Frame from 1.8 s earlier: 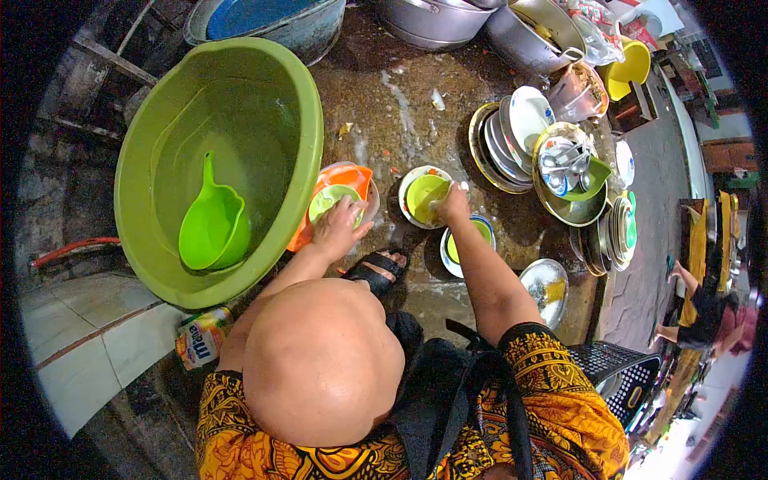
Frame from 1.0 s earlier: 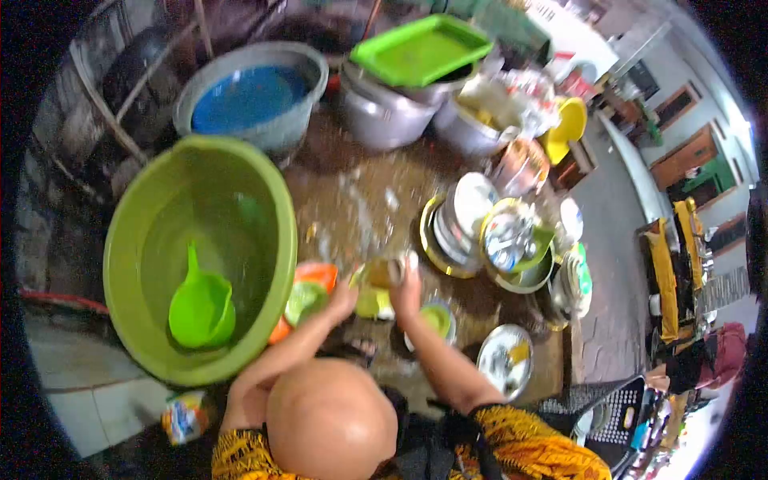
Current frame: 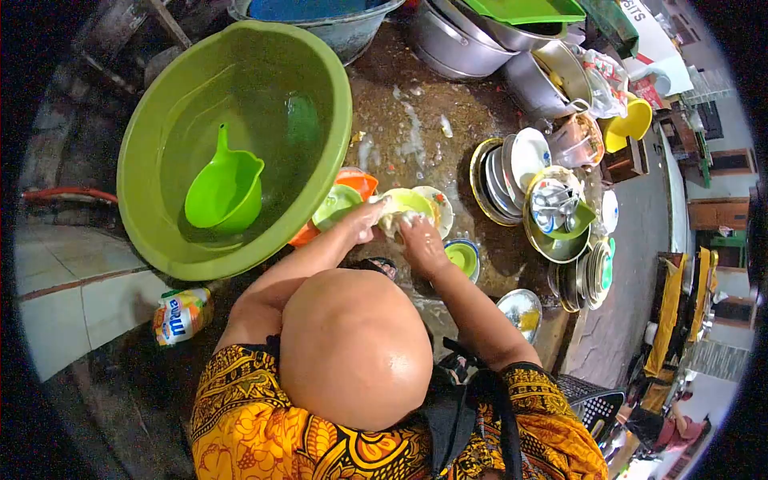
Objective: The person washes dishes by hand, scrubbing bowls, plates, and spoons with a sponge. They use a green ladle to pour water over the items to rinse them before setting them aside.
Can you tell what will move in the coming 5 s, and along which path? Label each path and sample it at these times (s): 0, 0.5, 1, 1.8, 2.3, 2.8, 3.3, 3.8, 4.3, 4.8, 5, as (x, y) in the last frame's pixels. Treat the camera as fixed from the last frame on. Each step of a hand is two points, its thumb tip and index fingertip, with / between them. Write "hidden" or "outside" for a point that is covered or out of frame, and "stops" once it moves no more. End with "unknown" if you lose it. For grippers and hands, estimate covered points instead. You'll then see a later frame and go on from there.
soapy yellow sponge: (398, 222) (421, 200) (402, 210) (540, 311) (529, 315) (523, 314) (523, 304) (534, 321) (506, 319) (444, 306) (440, 305)
green plastic ladle: (224, 190) (224, 190) (224, 190) (224, 190) (249, 158) (274, 164) (322, 74) (451, 145) (442, 174) (480, 229) (506, 236)
small green bowl: (407, 210) (394, 208) (395, 199) (353, 216) stops
left hand: (390, 193)/(402, 202) (385, 176)/(403, 185) (374, 182)/(397, 187) (375, 204)/(359, 194) (219, 150)/(214, 150) (248, 155)/(242, 145) (261, 78)/(259, 51) (389, 103)/(401, 84) (392, 138)/(405, 123) (440, 188)/(461, 177) (467, 194)/(487, 184)
right hand: (405, 245)/(403, 220) (414, 221)/(429, 200) (397, 242)/(393, 216) (540, 316)/(546, 312) (532, 315)/(535, 315) (524, 313)/(528, 313) (525, 307)/(529, 308) (543, 322)/(541, 315) (514, 314)/(512, 310) (444, 308)/(448, 296) (441, 305)/(445, 296)

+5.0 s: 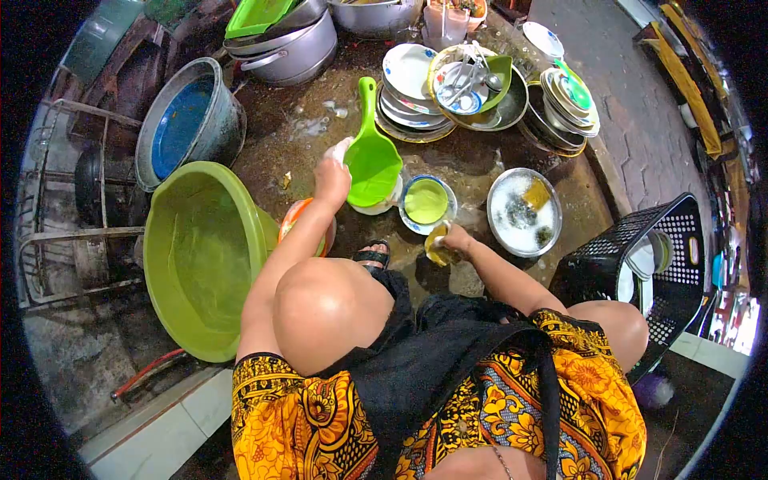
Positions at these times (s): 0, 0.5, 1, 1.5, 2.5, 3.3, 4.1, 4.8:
soapy yellow sponge: (438, 244) (441, 217) (430, 221) (400, 171) (352, 181) (318, 218) (376, 201) (386, 169)
green plastic ladle: (371, 167) (340, 114) (174, 205) (220, 280) stops
small green bowl: (426, 200) (426, 205) (421, 209) (380, 194) (345, 203) (331, 204) (291, 230) (287, 235)
white bowl with red flowers: (382, 196) (382, 196) (382, 196) (382, 196) (382, 196) (382, 196) (369, 186) (370, 188)
left hand: (342, 160)/(349, 139) (322, 132)/(345, 107) (169, 230)/(151, 216) (349, 192)/(335, 150) (332, 189)/(341, 186) (316, 194)/(331, 194) (323, 239)/(312, 236) (355, 202)/(356, 203)
right hand: (437, 243)/(437, 233) (438, 207)/(451, 195) (430, 211)/(444, 205) (399, 185)/(397, 164) (357, 204)/(348, 185) (329, 234)/(317, 208) (381, 212)/(376, 203) (384, 179)/(393, 168)

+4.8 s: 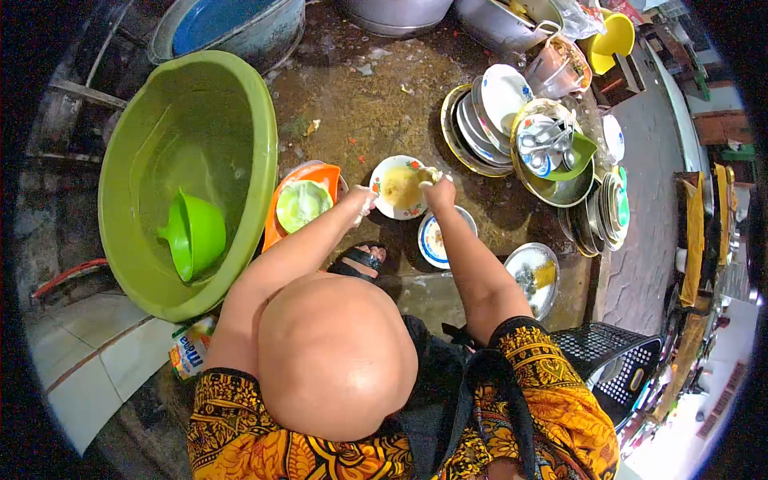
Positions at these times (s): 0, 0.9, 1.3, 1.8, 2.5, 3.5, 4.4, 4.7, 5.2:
soapy yellow sponge: (428, 178) (382, 193) (383, 188) (365, 197) (420, 183) (402, 193) (361, 222) (394, 184) (370, 183)
white bowl with red flowers: (401, 187) (410, 204) (404, 199) (385, 193) (380, 183) (320, 202) (302, 204) stops
white bowl with red flowers: hidden (404, 176) (404, 176) (404, 176) hidden (399, 182) (375, 208) (378, 206) (382, 221)
left hand: (379, 195)/(379, 196) (380, 190)/(386, 186) (373, 186)/(379, 184) (360, 177)/(377, 181) (347, 159)/(364, 159) (329, 208)/(326, 205) (356, 200)/(368, 203) (359, 195)/(364, 185) (355, 201)/(353, 191)
right hand: (422, 187)/(435, 180) (382, 213)/(386, 184) (380, 212)/(386, 182) (380, 228)/(375, 203) (407, 187)/(432, 177) (398, 216)/(395, 199) (366, 238)/(367, 221) (387, 222)/(385, 197) (363, 212)/(359, 196)

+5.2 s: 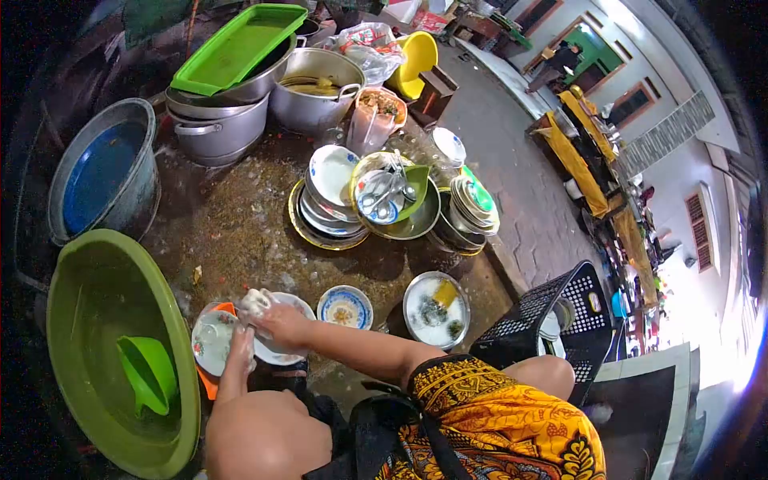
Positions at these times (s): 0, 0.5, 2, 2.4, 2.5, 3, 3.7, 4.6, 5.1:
soapy yellow sponge: (254, 304) (273, 334) (215, 269) (206, 267) (213, 262) (351, 149) (360, 308) (397, 309) (372, 285)
white bowl with red flowers: (281, 329) (246, 300) (225, 344) stops
small blue-patterned dish: (344, 311) (344, 311) (344, 311) (344, 311) (344, 311) (344, 311) (341, 312) (339, 311) (318, 299)
yellowish food scrap: (197, 275) (197, 275) (197, 275) (205, 265) (212, 260) hidden hidden hidden hidden
left hand: (254, 322)/(250, 315) (233, 317)/(223, 309) (215, 367)/(217, 373) (216, 366)/(217, 373) (216, 365)/(219, 373) (219, 366)/(219, 373) (284, 330)/(286, 328) (322, 316)/(318, 316) (307, 295)/(306, 288)
right hand: (261, 328)/(252, 317) (263, 322)/(256, 327) (213, 271)/(218, 269) (207, 274)/(210, 275) (216, 270)/(217, 272) (337, 155)/(342, 155) (357, 315)/(363, 305) (392, 309)/(400, 297) (375, 297)/(373, 286)

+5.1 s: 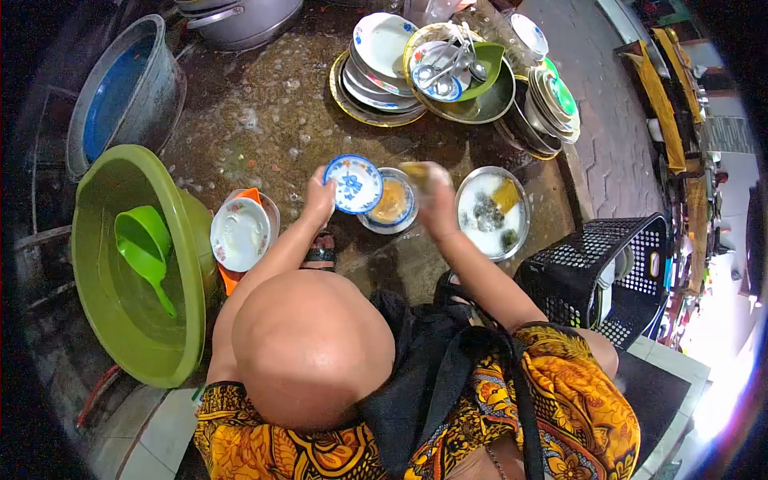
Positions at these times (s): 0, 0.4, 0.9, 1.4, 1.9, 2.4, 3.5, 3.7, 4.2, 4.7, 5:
soapy yellow sponge: (418, 173) (343, 190) (321, 219) (319, 220) (317, 214) (403, 197) (346, 209) (351, 199) (322, 218) (362, 176) (326, 193)
small blue-patterned dish: (353, 184) (343, 211) (336, 210) (329, 216) (329, 207) (240, 207) (234, 234) stops
small blue-patterned dish: (389, 199) (389, 199) (389, 199) (389, 199) (389, 199) (382, 200) (343, 206) (340, 211) (340, 209) (337, 207) (324, 208)
left hand: (338, 178)/(338, 171) (324, 193)/(338, 198) (309, 190)/(323, 199) (314, 186)/(334, 198) (308, 183)/(323, 184) (255, 215)/(252, 207) (330, 196)/(339, 193) (320, 195)/(333, 197) (314, 192)/(331, 200) (307, 184)/(327, 185) (306, 187)/(323, 184)
right hand: (420, 188)/(419, 174) (354, 210)/(350, 197) (327, 227)/(327, 207) (322, 235)/(321, 214) (322, 233)/(327, 200) (394, 201)/(410, 187) (346, 227)/(344, 207) (352, 224)/(346, 209) (331, 232)/(329, 214) (348, 186)/(357, 174) (323, 222)/(323, 192)

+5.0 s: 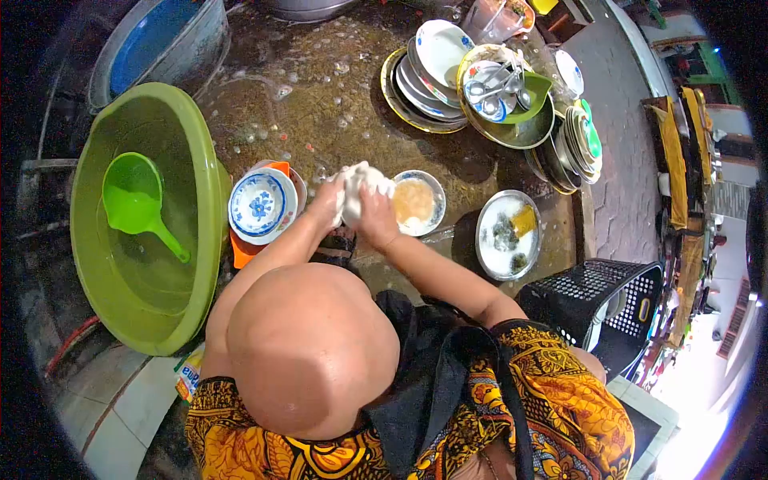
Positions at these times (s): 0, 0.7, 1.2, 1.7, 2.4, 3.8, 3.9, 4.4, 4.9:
soapy yellow sponge: (366, 182) (416, 204) (344, 202) (352, 192) (408, 162) (476, 139) (478, 143) (455, 207) (428, 250)
small blue-patterned dish: (358, 197) (257, 199) stops
white bowl with blue flowers: (415, 203) (407, 194) (338, 202) (365, 200) (355, 191) (339, 177) (339, 176) (339, 158) (330, 138)
metal basin holding dishes and spoons: (506, 97) (506, 97) (506, 97) (506, 97) (506, 97) (505, 98) (503, 101) (471, 147) (402, 193)
left hand: (348, 172)/(365, 173) (279, 220)/(273, 214) (335, 185)/(352, 197) (337, 183)/(349, 185) (334, 191)/(342, 191) (326, 203)/(331, 202) (327, 204)/(331, 202) (330, 182)/(338, 179) (336, 184)/(347, 184)
right hand: (356, 210)/(363, 181) (411, 222)/(402, 214) (346, 209)/(350, 193) (354, 214)/(350, 194) (397, 166)/(398, 163) (489, 131)/(494, 129) (490, 136)/(495, 135) (465, 195)/(462, 193) (431, 231)/(425, 230)

